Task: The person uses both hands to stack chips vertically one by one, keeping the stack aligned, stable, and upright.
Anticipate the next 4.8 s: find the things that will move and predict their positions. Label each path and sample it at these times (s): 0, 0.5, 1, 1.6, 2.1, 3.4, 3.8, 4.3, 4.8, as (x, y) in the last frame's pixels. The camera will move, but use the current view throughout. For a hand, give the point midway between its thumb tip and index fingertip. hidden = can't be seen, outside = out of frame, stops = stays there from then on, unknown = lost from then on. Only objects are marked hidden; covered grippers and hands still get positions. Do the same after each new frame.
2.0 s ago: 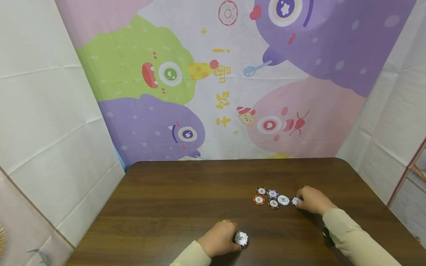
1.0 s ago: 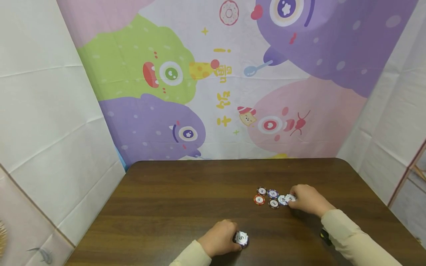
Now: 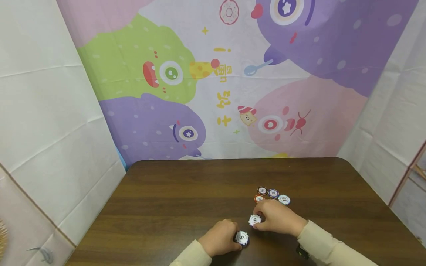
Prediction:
white poker chip marked 5: (255, 220) (246, 231) (244, 235) stops
right hand: (250, 217) (242, 227) (239, 231) (238, 234) (238, 232) (271, 192) (276, 194) (276, 195) (278, 196)

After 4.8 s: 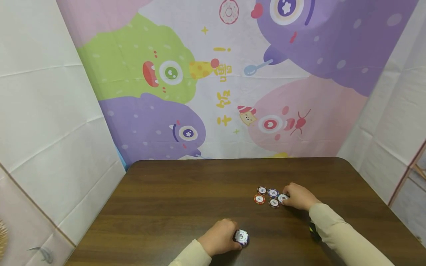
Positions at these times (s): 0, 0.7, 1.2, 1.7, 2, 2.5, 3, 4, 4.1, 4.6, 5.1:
white and blue poker chip marked 10: (283, 199) (282, 198) (270, 202) (258, 213) (252, 221) (245, 231) (242, 235) stops
right hand: (278, 196) (276, 196) (265, 200) (254, 210) (248, 217) (241, 227) (239, 231) (238, 228) (239, 225) (250, 206) (263, 196)

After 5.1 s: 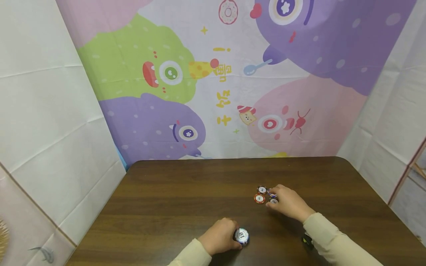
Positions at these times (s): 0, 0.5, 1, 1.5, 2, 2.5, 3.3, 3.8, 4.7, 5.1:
black poker chip with white center: (274, 201) (273, 202) (273, 202) (273, 202) (272, 202) (262, 208) (247, 228) (243, 233) stops
right hand: (263, 195) (269, 198) (270, 201) (269, 201) (269, 201) (256, 206) (243, 225) (239, 230) stops

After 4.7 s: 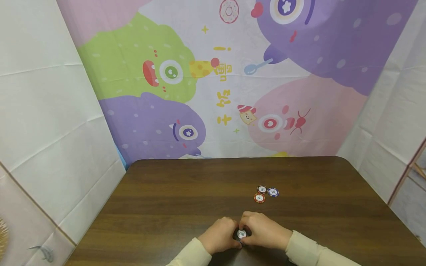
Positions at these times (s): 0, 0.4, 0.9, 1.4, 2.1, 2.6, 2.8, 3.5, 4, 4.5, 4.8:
purple poker chip with white center: (274, 192) (274, 192) (274, 192) (274, 192) (273, 192) (272, 192) (272, 191) (273, 192) (275, 192) (271, 194) (264, 200)
right hand: (237, 231) (237, 231) (244, 215) (260, 192) (270, 189) (270, 191) (269, 191) (269, 192) (272, 191) (267, 193) (261, 197)

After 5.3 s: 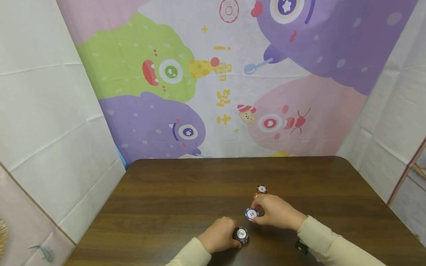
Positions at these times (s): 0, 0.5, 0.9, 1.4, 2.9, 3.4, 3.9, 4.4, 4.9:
purple poker chip with white center: (252, 214) (245, 229) (242, 231) stops
right hand: (249, 211) (242, 225) (239, 227) (239, 228) (242, 210) (249, 194) (256, 195) stops

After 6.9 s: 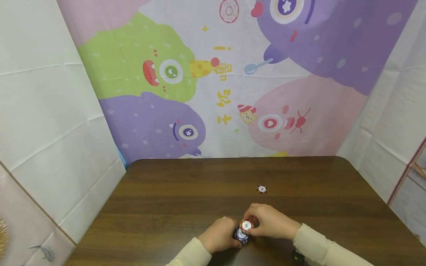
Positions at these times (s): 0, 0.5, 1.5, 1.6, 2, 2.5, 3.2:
red poker chip with white center: (246, 225) (243, 232) stops
right hand: (242, 221) (238, 228) (237, 228) (237, 228) (240, 216) (251, 193) (258, 189)

